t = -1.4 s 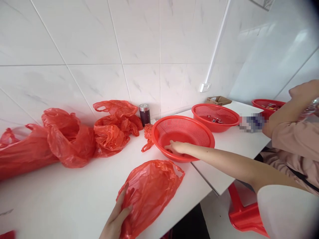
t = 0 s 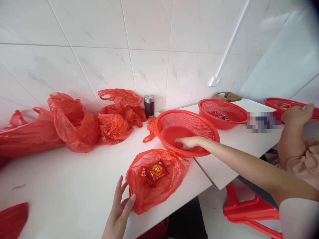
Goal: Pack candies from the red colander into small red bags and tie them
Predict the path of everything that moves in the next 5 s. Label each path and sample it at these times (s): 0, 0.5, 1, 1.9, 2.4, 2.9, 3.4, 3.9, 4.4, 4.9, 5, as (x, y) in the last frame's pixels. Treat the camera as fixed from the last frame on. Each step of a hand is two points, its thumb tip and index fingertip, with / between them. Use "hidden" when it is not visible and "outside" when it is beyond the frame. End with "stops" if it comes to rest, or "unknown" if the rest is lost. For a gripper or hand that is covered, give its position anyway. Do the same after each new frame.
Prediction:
small red plastic bag: (157, 181) (155, 184) (155, 182) (153, 186) (135, 198) (109, 209) (106, 200) (107, 181) (121, 195) (121, 184) (120, 184)
red plastic colander: (187, 133) (183, 139) (182, 133) stops
small wrapped candy: (180, 145) (171, 156) (163, 165) (146, 183) hidden hidden hidden hidden hidden hidden hidden
left hand: (132, 189)/(121, 176) (123, 192)/(119, 181) (126, 194)/(122, 183) (119, 201)/(121, 212) (77, 179)/(79, 183) (59, 154)/(81, 132) (91, 143)/(95, 158) (107, 162)/(114, 162) (103, 165)/(114, 149) (86, 222)/(101, 209) (88, 206)/(102, 191)
right hand: (179, 148)/(180, 145) (162, 141)/(157, 145) unknown

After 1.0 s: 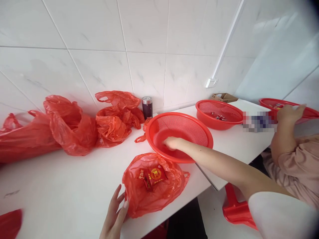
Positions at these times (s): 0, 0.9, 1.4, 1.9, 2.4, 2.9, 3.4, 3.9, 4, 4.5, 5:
small red plastic bag: (155, 185) (151, 190) (126, 211) outside (75, 231) (86, 198) (101, 214) (109, 195) (106, 197) (116, 189) (121, 183)
small wrapped candy: (161, 167) (145, 186) hidden hidden hidden hidden hidden hidden hidden hidden hidden
left hand: (124, 198)/(121, 187) (118, 206)/(120, 217) (75, 184)/(77, 188) (58, 159)/(79, 136) (89, 147)/(93, 162) (105, 166)/(113, 166) (101, 169)/(112, 153) (83, 229)/(99, 214) (86, 212)/(101, 196) (105, 189)/(114, 176) (105, 189)/(113, 175)

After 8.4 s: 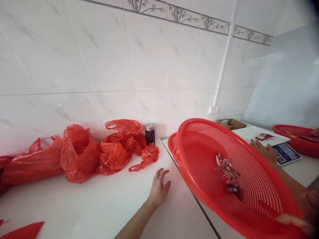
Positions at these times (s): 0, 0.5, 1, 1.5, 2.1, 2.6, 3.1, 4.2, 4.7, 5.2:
small red plastic bag: (149, 155) (149, 155) (122, 208) (132, 227) (133, 230) outside (125, 236) hidden outside outside
red plastic colander: hidden (189, 195) (169, 168) stops
red and white candy packets: (227, 171) (227, 171) (227, 171) (227, 171) (227, 171) (227, 171) (227, 171) (184, 176) (171, 159) (130, 232)
left hand: (169, 179)/(168, 170) (130, 191)/(131, 191) (92, 214)/(100, 215) (68, 236)/(73, 235) (103, 229)/(106, 227) (85, 226)/(86, 226) (108, 237)/(113, 226) unknown

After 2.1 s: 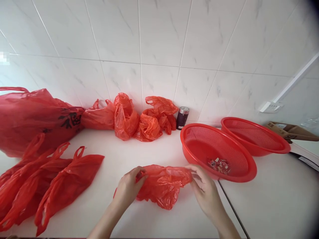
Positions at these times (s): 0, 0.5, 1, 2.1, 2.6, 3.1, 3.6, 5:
small red plastic bag: (160, 185) (152, 189) (156, 186) hidden (178, 205) (177, 196) (175, 192) (173, 195)
red and white candy packets: (219, 165) (219, 165) (219, 165) (215, 165) (210, 145) (167, 187) (170, 186) (170, 186)
handful of small wrapped candies: (224, 167) (224, 167) (224, 167) (224, 167) (224, 167) (224, 167) (215, 166) (184, 200)
left hand: (145, 176)/(146, 175) (132, 168)/(132, 168) (148, 182)/(151, 177) unknown
right hand: (190, 176)/(186, 170) (171, 194)/(166, 193) (164, 180)/(159, 178) (208, 167)/(210, 161) (203, 149)/(203, 148) (172, 190)/(170, 171) (209, 169)/(206, 155) (214, 177)/(205, 172)

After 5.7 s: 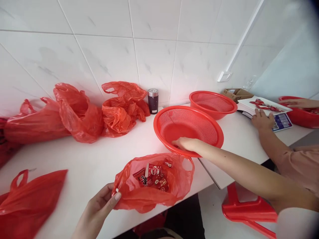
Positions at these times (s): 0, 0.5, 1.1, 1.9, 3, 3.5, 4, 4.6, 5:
small red plastic bag: (154, 182) (152, 181) (141, 176) (118, 169) (107, 179) (118, 186) (124, 171) (127, 169) (130, 162)
left hand: (121, 190)/(125, 185) (119, 195)/(123, 191) (81, 167)/(83, 164) (58, 136)/(61, 123) (116, 155)/(120, 156) (111, 153)/(119, 143) (102, 185)/(111, 173) (105, 161)/(111, 167) (112, 159)/(114, 160)

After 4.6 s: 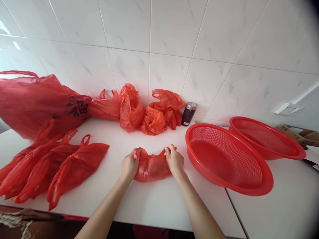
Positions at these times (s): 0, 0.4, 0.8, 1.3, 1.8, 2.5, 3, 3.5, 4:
small red plastic bag: (152, 167) (154, 161) (154, 160) (154, 160) (156, 164) (96, 191) (92, 173) (65, 188) hidden
left hand: (139, 151)/(141, 158) (141, 151)/(142, 153) (138, 150)/(140, 150) (129, 146)/(131, 154) (156, 160)/(157, 155) (110, 167)/(112, 164) (89, 164)/(88, 155) (59, 159)/(62, 165) unknown
right hand: (166, 148)/(167, 151) (166, 147)/(167, 150) (170, 147)/(170, 148) (174, 145)/(172, 147) (170, 146)/(169, 147) (169, 147)/(170, 147) (169, 148)/(170, 147) (163, 151)/(165, 150) outside

